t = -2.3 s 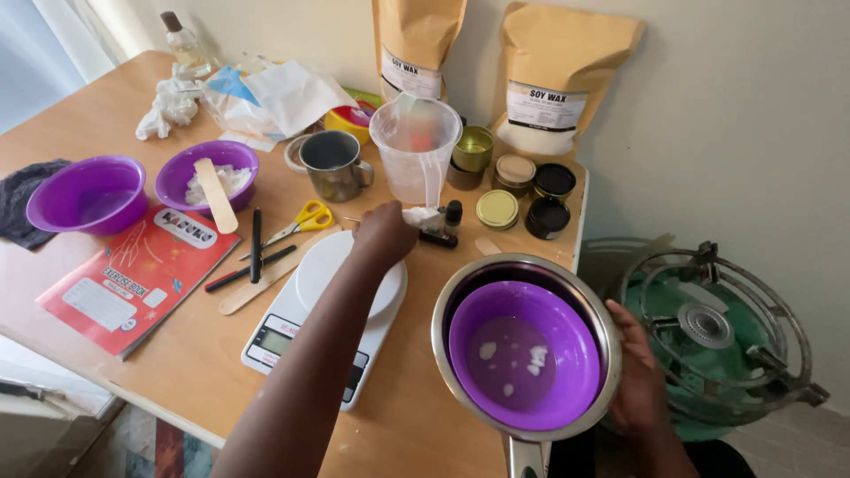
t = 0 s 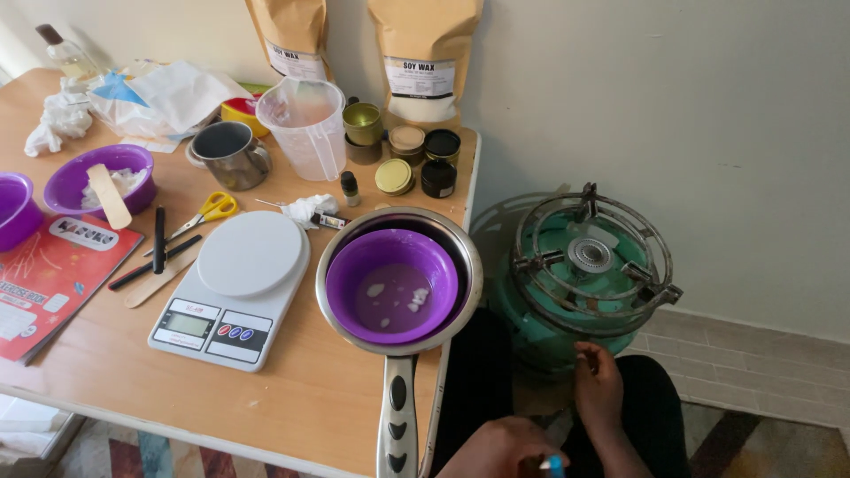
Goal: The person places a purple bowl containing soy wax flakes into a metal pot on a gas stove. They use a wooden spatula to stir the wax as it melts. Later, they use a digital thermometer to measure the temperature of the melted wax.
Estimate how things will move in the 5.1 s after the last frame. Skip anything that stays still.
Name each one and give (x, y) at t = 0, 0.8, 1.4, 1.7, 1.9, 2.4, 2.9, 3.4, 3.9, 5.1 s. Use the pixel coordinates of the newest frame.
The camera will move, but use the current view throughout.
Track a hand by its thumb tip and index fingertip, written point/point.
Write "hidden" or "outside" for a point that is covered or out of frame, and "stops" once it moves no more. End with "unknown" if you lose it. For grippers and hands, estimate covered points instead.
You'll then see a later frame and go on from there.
blue lighter: (555, 466) (572, 345) (563, 327) (565, 327) (567, 330) (566, 330) (562, 327) (564, 328) (564, 329) hidden
left hand: (576, 475)/(567, 470) (567, 315)/(561, 319) (582, 325)/(574, 323) (581, 323)/(567, 319) (581, 325)/(559, 320) (580, 326)/(557, 319) (564, 316)/(571, 318) (563, 312)/(571, 319) (564, 317)/(573, 317) (582, 328)/(583, 326)
right hand: (585, 357)/(579, 346) (572, 330)/(577, 340) (578, 319)/(602, 314) (550, 306)/(568, 316) (555, 294)/(570, 310) (575, 295)/(567, 315) (584, 338)/(576, 322) (569, 325)/(582, 331) (586, 335)/(584, 347) (624, 224)/(651, 268)

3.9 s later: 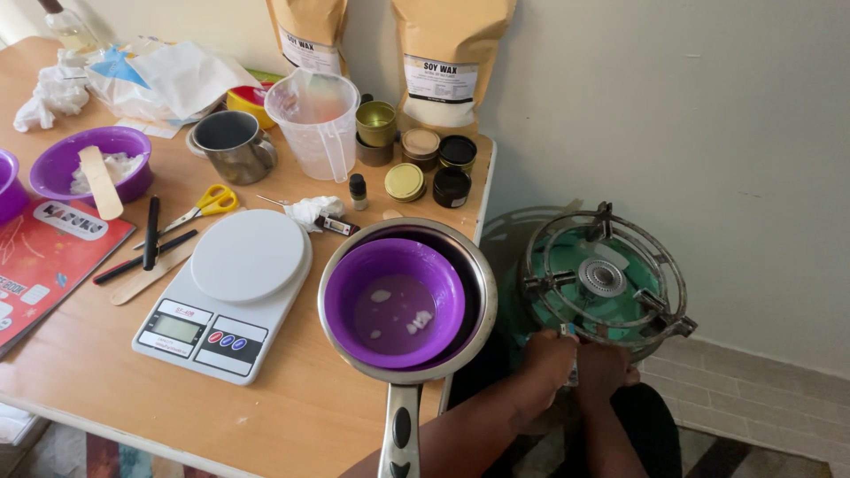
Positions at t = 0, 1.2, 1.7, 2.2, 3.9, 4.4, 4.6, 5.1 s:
blue lighter: (570, 353) hidden (653, 251) (677, 431) (296, 329) stops
metal pot with long handle: (408, 300) (408, 300) (408, 300) (408, 300) (422, 301) (506, 296) (570, 270) (667, 222)
purple bowl with melting wax: (394, 303) (394, 303) (394, 303) (394, 303) (407, 298) (490, 294) (558, 265) (659, 219)
left hand: (570, 340)/(579, 340) (590, 354)/(590, 352) (585, 360)/(585, 362) (592, 357)/(594, 359) (468, 430)/(503, 406) (520, 441)/(563, 435) (610, 447)/(616, 418) (696, 324)/(674, 344)
right hand: (586, 356)/(584, 368) (641, 250)/(666, 297) (649, 245)/(668, 285) (693, 419)/(658, 412) unknown

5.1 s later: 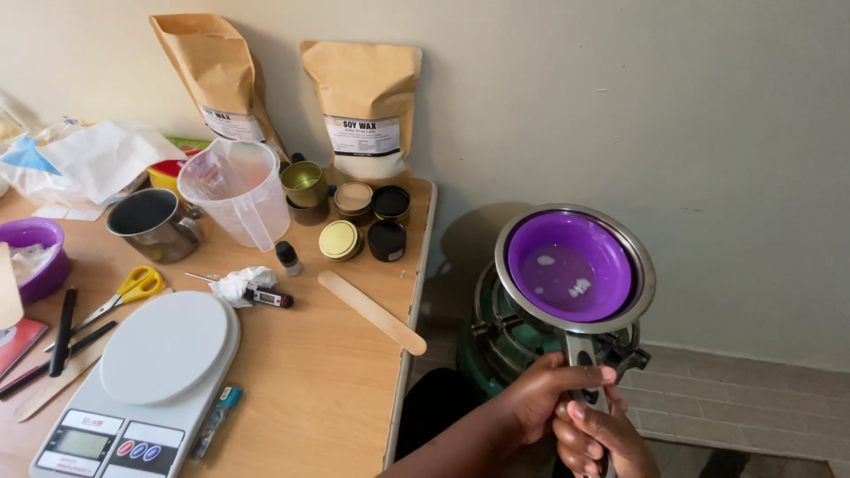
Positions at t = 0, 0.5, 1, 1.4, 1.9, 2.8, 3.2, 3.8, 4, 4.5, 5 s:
purple bowl with melting wax: (568, 267) (576, 264) (564, 262) (560, 269) (555, 269) (559, 281) (551, 285) stops
long wooden spatula: (372, 312) (372, 312) (372, 312) (372, 312) (372, 312) (372, 312) (372, 312) (374, 311) (381, 306) (388, 295) (404, 306)
left hand: (615, 374)/(596, 398) (619, 372)/(620, 394) (611, 364)/(593, 395) (614, 373)/(594, 394) (614, 372)/(617, 398) (571, 325)/(598, 389) (482, 373)/(492, 397) outside outside (477, 465)/(457, 467) (417, 331)/(423, 330)
right hand: (572, 403)/(562, 400) (595, 409)/(592, 425) (590, 401)/(590, 372) (594, 404)/(595, 388) (594, 404)/(597, 392) (648, 392)/(589, 395) (566, 418)/(553, 427) (442, 336)/(441, 347) (438, 334)/(441, 337) (440, 337)/(440, 340) (464, 362)/(462, 361)

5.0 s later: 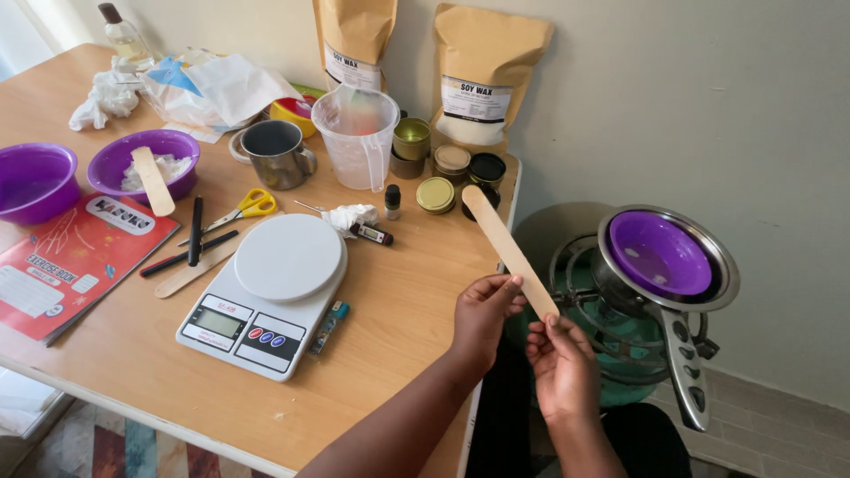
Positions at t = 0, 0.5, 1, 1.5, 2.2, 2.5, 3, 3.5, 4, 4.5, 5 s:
purple bowl with melting wax: (659, 254) (659, 254) (659, 254) (673, 221) (668, 216) (676, 218) (685, 225) (677, 223) (672, 217) stops
long wooden spatula: (511, 255) (595, 305) (767, 275) (765, 239) (749, 242) (750, 242) (726, 244) (714, 238) (715, 231) (719, 251) (697, 234)
left hand: (519, 279)/(521, 281) (564, 321)/(585, 331) (533, 222)/(535, 224) (625, 223)/(621, 213) (619, 220)/(614, 211) (623, 221)/(622, 214) (629, 229)/(632, 229) (626, 228)/(629, 226) stops
right hand: (551, 318)/(548, 318) (617, 365)/(596, 352) (782, 327)/(778, 320) (787, 275)/(780, 272) (799, 273)/(788, 276) (788, 279)/(780, 276) (757, 270)/(757, 271) (741, 265)/(738, 264) (741, 264)/(743, 259) (751, 276)/(750, 278) (721, 263)/(720, 258)

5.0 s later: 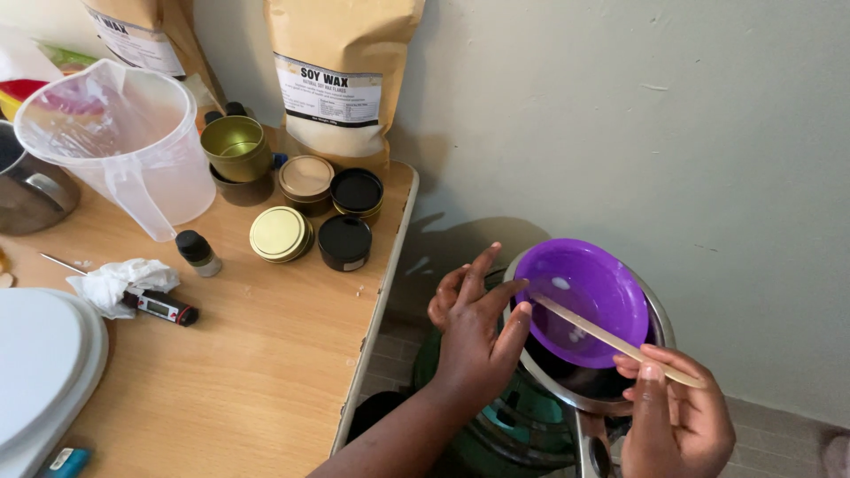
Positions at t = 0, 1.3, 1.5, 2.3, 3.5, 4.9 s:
long wooden spatula: (616, 341) (657, 363) (648, 352) (642, 355) (633, 342) (613, 339)
left hand: (525, 304)/(530, 287) (526, 307)/(529, 285) (529, 307)/(532, 285) (521, 305)/(526, 270) stops
right hand: (650, 360)/(649, 348) (680, 408)/(681, 375) (662, 369)/(671, 361) (675, 371)/(675, 364) (655, 369)/(659, 352) (638, 361)/(638, 349)

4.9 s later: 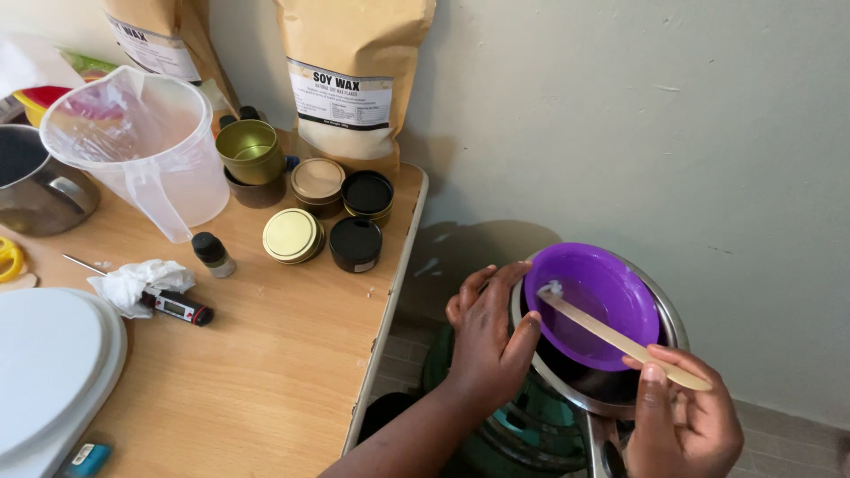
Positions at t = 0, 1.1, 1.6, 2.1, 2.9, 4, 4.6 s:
purple bowl with melting wax: (591, 307) (599, 312) (589, 329) (587, 328) (596, 315) (605, 319) (602, 312)
long wooden spatula: (624, 341) (671, 366) (683, 380) (665, 354) (674, 375) (650, 365) (681, 354)
left hand: (535, 311)/(532, 269) (537, 313)/(533, 269) (535, 317)/(535, 270) (535, 317)/(534, 271) (537, 314)/(538, 271) (536, 317)/(545, 287) (535, 316)/(545, 286)
right hand: (650, 363)/(650, 351) (713, 378)/(694, 381) (736, 394)/(708, 396) (705, 368)/(699, 367) (722, 392)/(699, 395) (691, 376)/(683, 371) (729, 379)/(711, 373)

